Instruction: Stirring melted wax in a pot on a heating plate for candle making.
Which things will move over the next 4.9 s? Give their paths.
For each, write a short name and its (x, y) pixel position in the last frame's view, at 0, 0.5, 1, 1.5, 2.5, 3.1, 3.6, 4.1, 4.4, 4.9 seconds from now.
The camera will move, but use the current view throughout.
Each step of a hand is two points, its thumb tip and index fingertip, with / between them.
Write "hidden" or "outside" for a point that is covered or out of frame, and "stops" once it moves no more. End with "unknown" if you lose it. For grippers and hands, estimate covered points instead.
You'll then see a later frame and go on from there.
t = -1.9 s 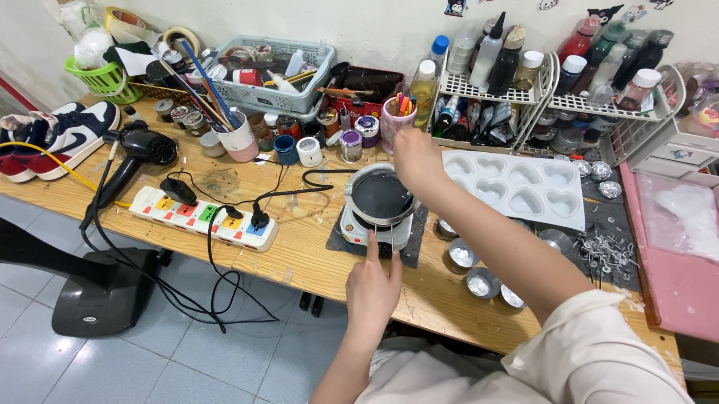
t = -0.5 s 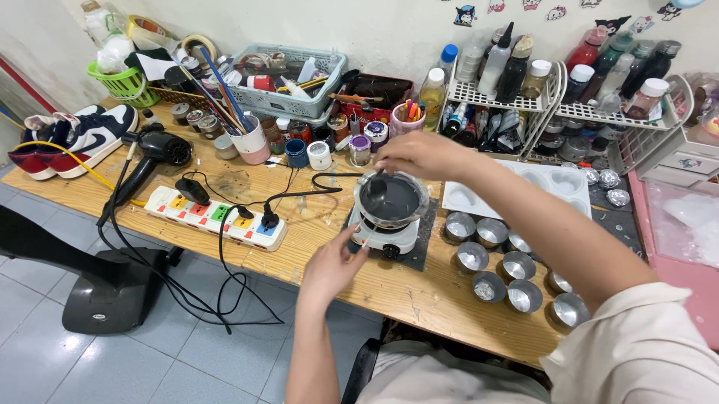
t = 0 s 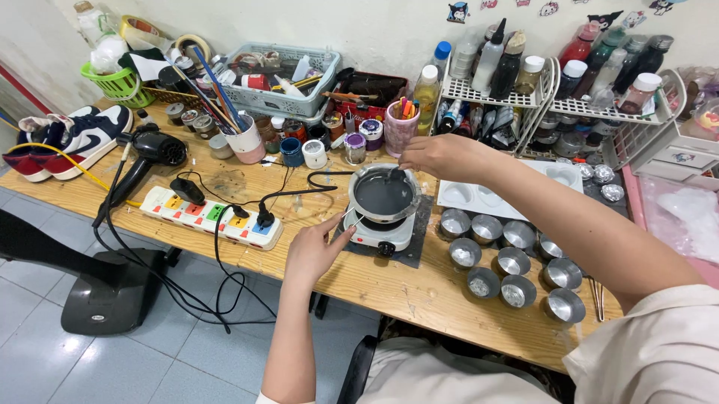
metal spoon: (399, 171) (402, 190) (407, 185) (379, 167) (392, 169) (381, 162) (371, 186) (398, 169) (375, 158) (364, 182)
left hand: (355, 232)/(344, 216) (355, 232)/(344, 217) (343, 224)/(335, 211) (331, 211)/(330, 208) (332, 196)/(326, 202) (337, 197)/(332, 203) (341, 198)/(336, 203) stops
right hand: (417, 170)/(405, 165) (399, 178)/(408, 175) (403, 147)/(415, 154) (370, 139)/(381, 144) (392, 155)/(403, 155) (376, 145)/(384, 148) (370, 175)/(367, 178) (395, 133)/(408, 142) (365, 135)/(376, 137) (359, 175)/(355, 174)

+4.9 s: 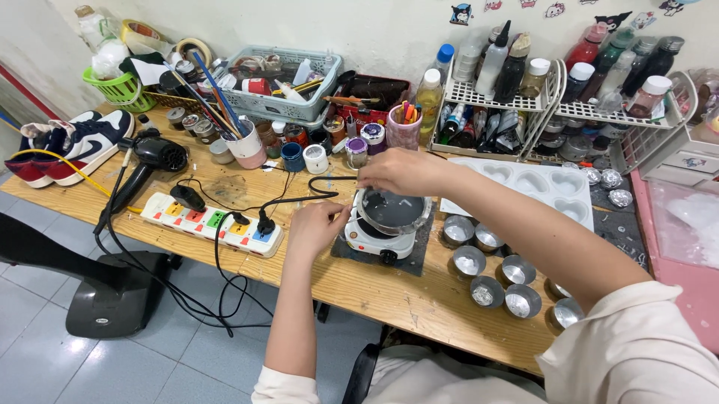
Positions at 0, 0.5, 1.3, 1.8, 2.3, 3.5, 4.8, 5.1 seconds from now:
metal spoon: (374, 194) (395, 198) (419, 190) (400, 199) (403, 178) (423, 173) (424, 157) (436, 165)
left hand: (350, 212)/(345, 214) (350, 210)/(346, 212) (351, 210)/(348, 213) (356, 214)/(352, 222) (354, 214)/(350, 219) (362, 223)/(357, 231) (354, 211)/(348, 212) (353, 208)/(347, 212)
right hand: (369, 187)/(365, 186) (411, 195)/(403, 192) (435, 187)/(432, 180) (401, 196)/(392, 194) (427, 175)/(409, 175) (446, 178)/(440, 172) (462, 150)/(454, 149) (482, 153)/(471, 156)

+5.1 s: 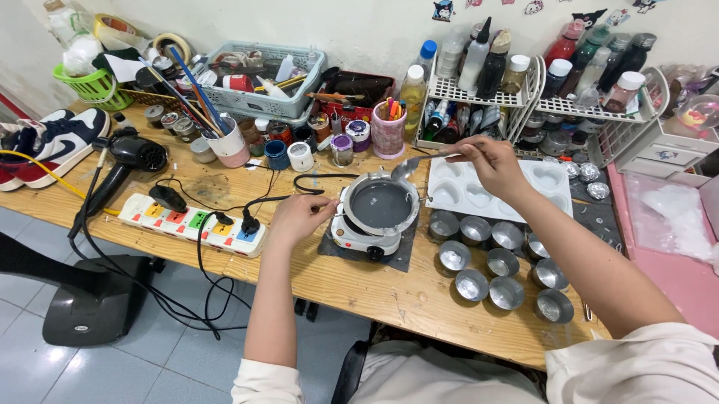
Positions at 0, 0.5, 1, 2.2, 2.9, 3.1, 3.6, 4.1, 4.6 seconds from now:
metal spoon: (420, 158) (425, 168) (434, 167) (434, 186) (399, 209) (403, 194) (370, 175) (362, 202) (386, 188)
left hand: (338, 203)/(332, 207) (338, 203)/(332, 205) (339, 202)/(333, 206) (341, 209)/(335, 216) (351, 231)/(346, 246) (351, 234)/(350, 236) (349, 234)/(350, 232) (348, 234)/(350, 229) (371, 251)/(380, 256)
right hand: (465, 146)/(455, 149) (464, 155)/(455, 158) (475, 164)/(466, 164) (471, 193)/(464, 192) (403, 208)/(411, 205) (400, 171)/(415, 179) (360, 150)/(369, 153) (362, 195)/(359, 193) (406, 190)/(394, 187)

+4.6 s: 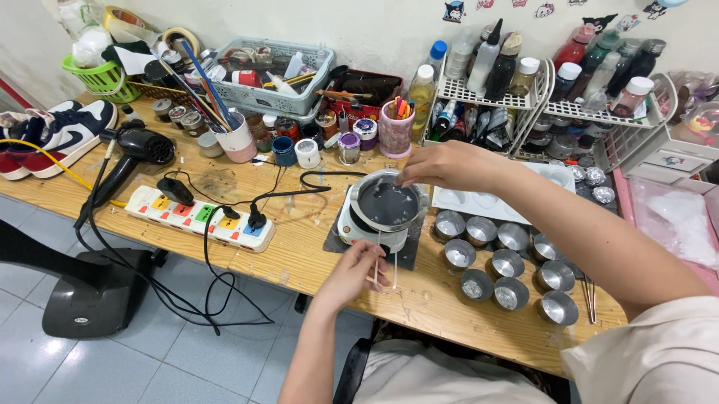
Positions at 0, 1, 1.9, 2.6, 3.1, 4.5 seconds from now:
small metal melting pot with wire handle: (389, 202) (391, 197) (382, 189) (386, 194) stops
metal spoon: (394, 184) (417, 182) (408, 167) (414, 191) (413, 181) (392, 172)
left hand: (376, 248)/(385, 253) (366, 240)/(380, 250) (340, 222)/(334, 203) (365, 244)/(352, 247) (410, 247)/(425, 250) (399, 244)/(406, 255)
right hand: (415, 187)/(402, 183) (437, 175)/(428, 174) (424, 156)/(423, 154) (434, 187)/(430, 184) (408, 151)/(422, 158) (411, 171)/(401, 166)

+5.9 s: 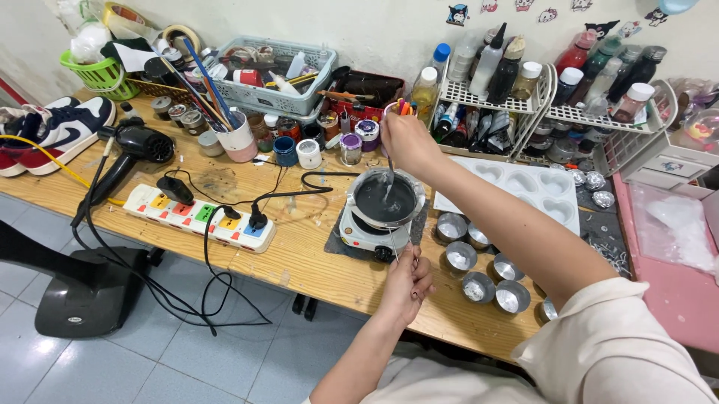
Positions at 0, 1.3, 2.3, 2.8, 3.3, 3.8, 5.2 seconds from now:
metal spoon: (390, 171) (410, 178) (393, 188) (384, 186) (407, 184) (409, 187) (414, 187)
left hand: (408, 244)/(419, 256) (392, 265)/(376, 248) (376, 263)/(360, 236) stops
right hand: (382, 124)/(392, 134) (410, 163)/(415, 162) (398, 181)/(393, 181) (393, 179)/(391, 179) (412, 168)/(411, 178) (414, 168)/(414, 179) (415, 165)/(419, 172)

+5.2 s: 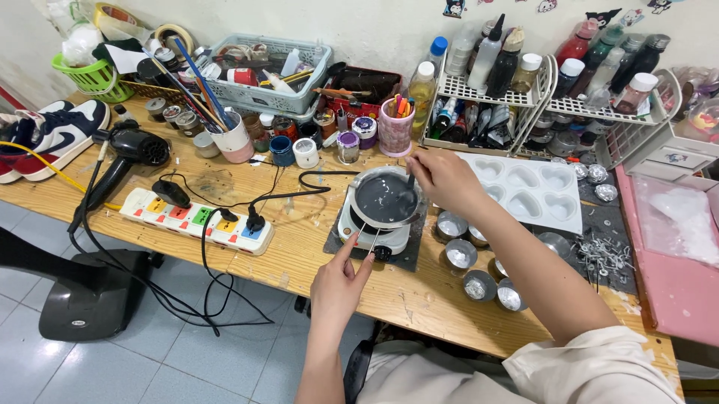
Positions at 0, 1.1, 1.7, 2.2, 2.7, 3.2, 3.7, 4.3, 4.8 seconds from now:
metal spoon: (410, 184) (419, 200) (384, 170) (364, 187) (380, 176) (411, 190) (410, 172) (368, 173) (393, 172)
left hand: (373, 260)/(356, 235) (390, 262)/(367, 240) (383, 264)/(363, 242) (375, 263)/(359, 238) (360, 252)/(346, 232) (366, 240)/(350, 230) (378, 242)/(358, 235) (363, 240)/(349, 226) (362, 241)/(348, 225)
right hand: (410, 162)/(415, 169) (412, 146)/(423, 157) (371, 131)/(384, 134) (354, 170)/(359, 171) (397, 170)/(396, 166) (416, 176)/(423, 174) (409, 135)/(420, 144) (356, 144)/(365, 151) (384, 135)/(395, 141)

